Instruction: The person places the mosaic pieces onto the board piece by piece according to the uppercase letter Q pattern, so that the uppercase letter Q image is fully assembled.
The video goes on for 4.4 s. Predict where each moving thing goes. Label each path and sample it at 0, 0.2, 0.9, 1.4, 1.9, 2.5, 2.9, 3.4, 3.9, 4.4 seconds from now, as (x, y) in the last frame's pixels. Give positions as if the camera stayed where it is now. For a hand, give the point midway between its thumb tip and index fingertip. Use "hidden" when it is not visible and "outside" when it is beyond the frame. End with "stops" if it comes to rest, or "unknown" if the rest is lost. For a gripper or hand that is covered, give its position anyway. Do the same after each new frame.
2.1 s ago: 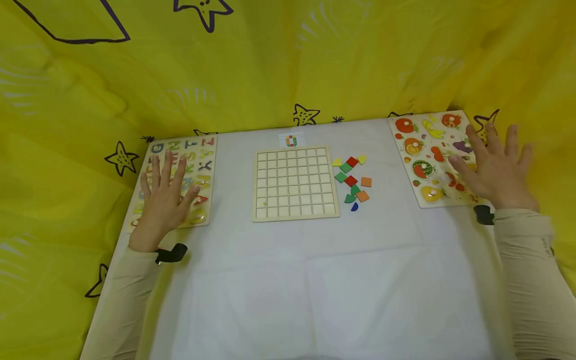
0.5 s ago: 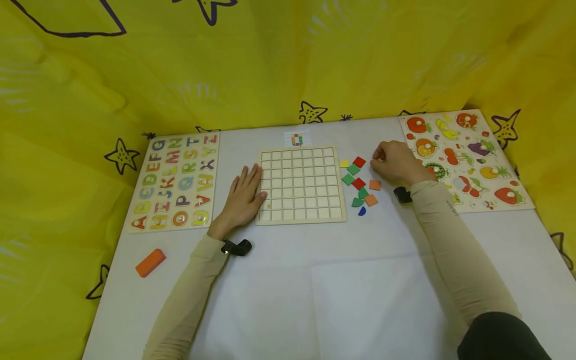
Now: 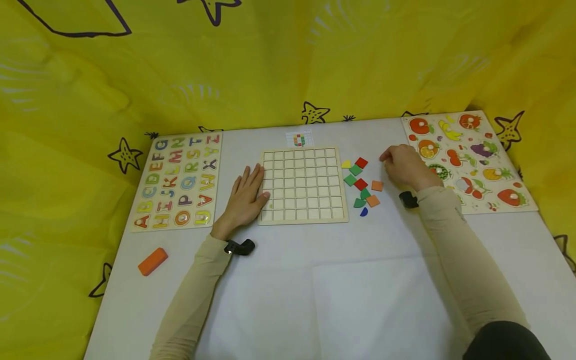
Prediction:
yellow quarter-circle mosaic piece: (385, 164) (387, 164) (372, 157) (337, 150) (306, 155) (290, 159) (289, 162) stops
left hand: (270, 180) (270, 184) (270, 191) (269, 192) (267, 193) (267, 195) stops
right hand: (389, 160) (391, 161) (375, 151) (344, 149) (311, 155) (296, 159) (295, 161) (294, 162) (295, 160) (342, 147)

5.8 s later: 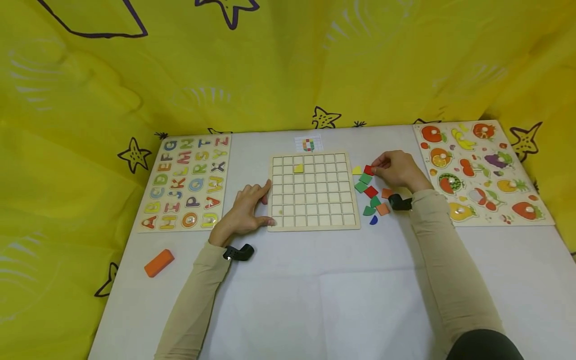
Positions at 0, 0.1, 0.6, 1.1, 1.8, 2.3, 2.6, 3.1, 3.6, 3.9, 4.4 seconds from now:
red square mosaic piece: (369, 170) (369, 170) (370, 169) (364, 156) (321, 160) (311, 167) stops
right hand: (377, 169) (377, 168) (377, 169) (368, 154) (327, 160) (317, 166) (316, 167) (315, 168) (314, 167) (332, 164) (359, 169)

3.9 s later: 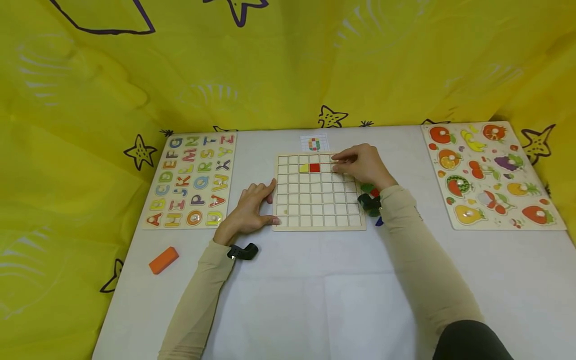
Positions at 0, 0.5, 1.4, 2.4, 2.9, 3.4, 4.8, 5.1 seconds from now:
yellow quarter-circle mosaic piece: (363, 171) (363, 171) (369, 162) (346, 158) (333, 160) (327, 165) stops
right hand: (338, 164) (366, 170) (371, 161) (349, 160) (337, 161) (331, 165) (330, 167) (338, 164)

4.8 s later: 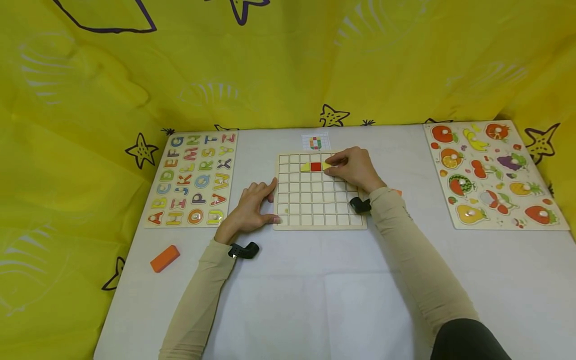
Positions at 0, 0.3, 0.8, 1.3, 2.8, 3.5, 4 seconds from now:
green square mosaic piece: (374, 179) (374, 179) (374, 179) (373, 177) (364, 163) (343, 168) (332, 174)
right hand: (331, 166) (340, 163) (366, 164) (378, 175) (367, 164) (348, 168) (338, 174)

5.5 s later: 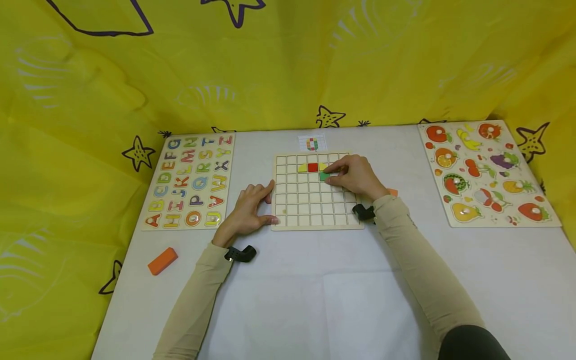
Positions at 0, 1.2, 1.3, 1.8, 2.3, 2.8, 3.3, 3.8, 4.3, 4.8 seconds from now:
green square mosaic piece: hidden (364, 186) (364, 186) (363, 186) (364, 184) (369, 174) (356, 173) (340, 176) (328, 184) (326, 185)
right hand: (331, 177) (368, 185) (368, 186) (370, 187) (370, 185) (370, 176) (361, 174) (346, 177) (335, 185) (332, 187)

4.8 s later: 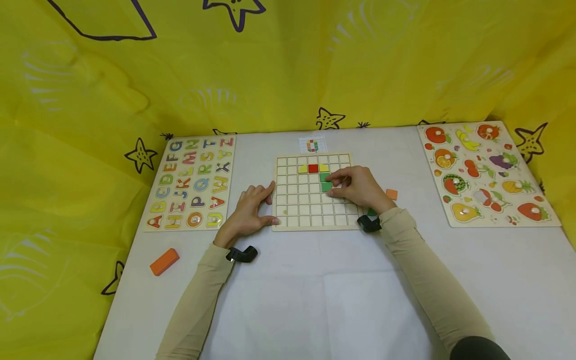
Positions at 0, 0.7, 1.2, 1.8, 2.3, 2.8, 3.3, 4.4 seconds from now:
orange square mosaic piece: (392, 194) (392, 194) (392, 194) (392, 194) (392, 195) (394, 189) (380, 180) (315, 175)
right hand: (332, 188) (332, 188) (357, 181) (387, 187) (392, 193) (396, 187) (382, 181) (320, 175)

